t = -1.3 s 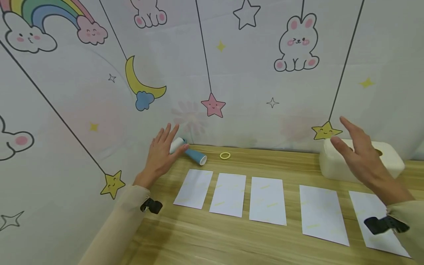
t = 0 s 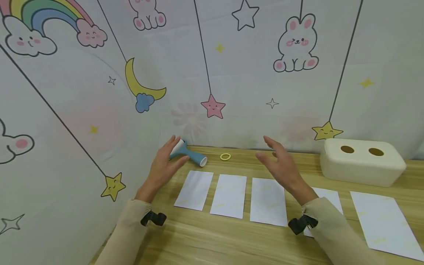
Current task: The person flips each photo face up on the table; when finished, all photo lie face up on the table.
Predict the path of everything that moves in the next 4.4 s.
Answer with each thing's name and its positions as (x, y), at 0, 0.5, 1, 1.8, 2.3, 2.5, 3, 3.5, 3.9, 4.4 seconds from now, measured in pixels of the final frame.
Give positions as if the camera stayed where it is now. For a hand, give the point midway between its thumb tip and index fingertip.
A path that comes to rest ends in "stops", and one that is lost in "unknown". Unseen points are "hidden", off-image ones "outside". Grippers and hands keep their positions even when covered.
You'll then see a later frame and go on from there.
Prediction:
left hand: (181, 147) (180, 153) (183, 161) (187, 175) (190, 185) (191, 187) (191, 194) (191, 195) (191, 194) (191, 187)
right hand: (257, 145) (239, 153) (223, 160) (209, 172) (205, 178) (204, 180) (206, 184) (205, 186) (204, 187) (204, 178)

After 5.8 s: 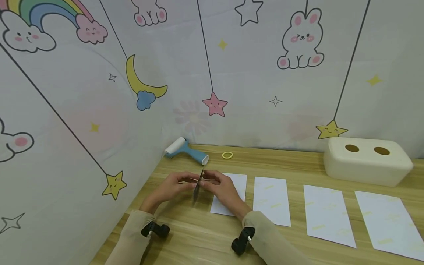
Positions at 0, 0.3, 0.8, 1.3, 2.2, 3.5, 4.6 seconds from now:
blue group photo: (198, 187) (198, 184) (197, 181) (198, 180) (193, 175) (191, 186) (190, 189)
left hand: (195, 180) (194, 178) (193, 173) (191, 172) (181, 169) (178, 181) (178, 184)
right hand: (199, 176) (197, 175) (197, 175) (198, 176) (203, 176) (199, 186) (198, 188)

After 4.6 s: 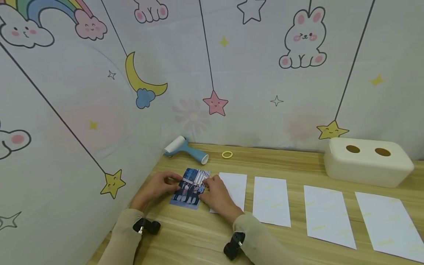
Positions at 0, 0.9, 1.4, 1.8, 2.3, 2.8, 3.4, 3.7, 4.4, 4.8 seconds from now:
left hand: (178, 183) (181, 179) (199, 179) (209, 183) (219, 192) (221, 198) (225, 201) (226, 201) stops
right hand: (198, 188) (203, 181) (220, 177) (232, 177) (241, 180) (242, 185) stops

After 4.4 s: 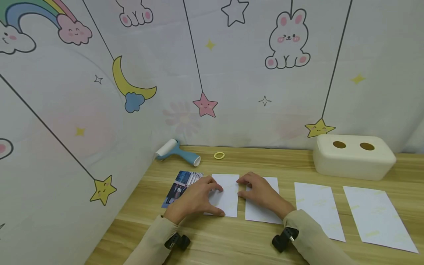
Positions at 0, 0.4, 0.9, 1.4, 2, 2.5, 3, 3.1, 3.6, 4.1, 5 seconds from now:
red autumn forest photo: (223, 195) (223, 195) (224, 193) (221, 192) (219, 193) (222, 185) (224, 186) (224, 186) (224, 182) (224, 176) (222, 176)
left hand: (220, 201) (220, 201) (221, 199) (218, 191) (219, 183) (218, 179) (216, 174) (216, 174) (214, 175) (209, 172) (203, 172)
right hand: (234, 187) (233, 188) (233, 185) (227, 183) (222, 181) (220, 180) (219, 180) (219, 180) (221, 179) (230, 173) (231, 173)

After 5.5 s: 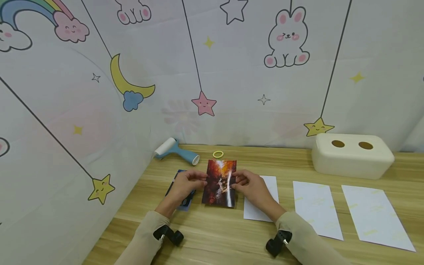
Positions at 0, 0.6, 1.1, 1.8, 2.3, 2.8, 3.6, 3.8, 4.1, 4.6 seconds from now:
red autumn forest photo: (219, 183) (217, 188) (216, 190) (216, 191) (216, 190) (212, 190) stops
left hand: (203, 179) (202, 183) (202, 185) (202, 186) (203, 185) (206, 180) (227, 180) (234, 180) (243, 184) (247, 188)
right hand: (228, 179) (226, 186) (225, 187) (224, 190) (224, 190) (229, 182) (260, 175) (265, 176) (270, 178) (272, 182)

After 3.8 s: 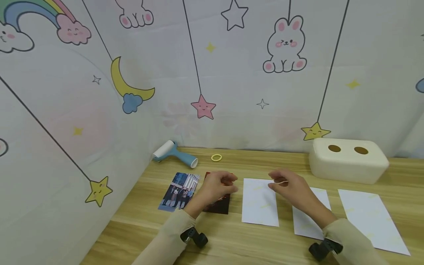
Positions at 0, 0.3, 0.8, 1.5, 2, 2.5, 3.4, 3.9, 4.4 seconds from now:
left hand: (233, 183) (241, 187) (245, 191) (249, 203) (252, 210) (252, 209) (251, 208) (249, 202) (249, 197)
right hand: (264, 179) (269, 181) (270, 185) (269, 190) (269, 189) (269, 190) (268, 190) (263, 189) (258, 190)

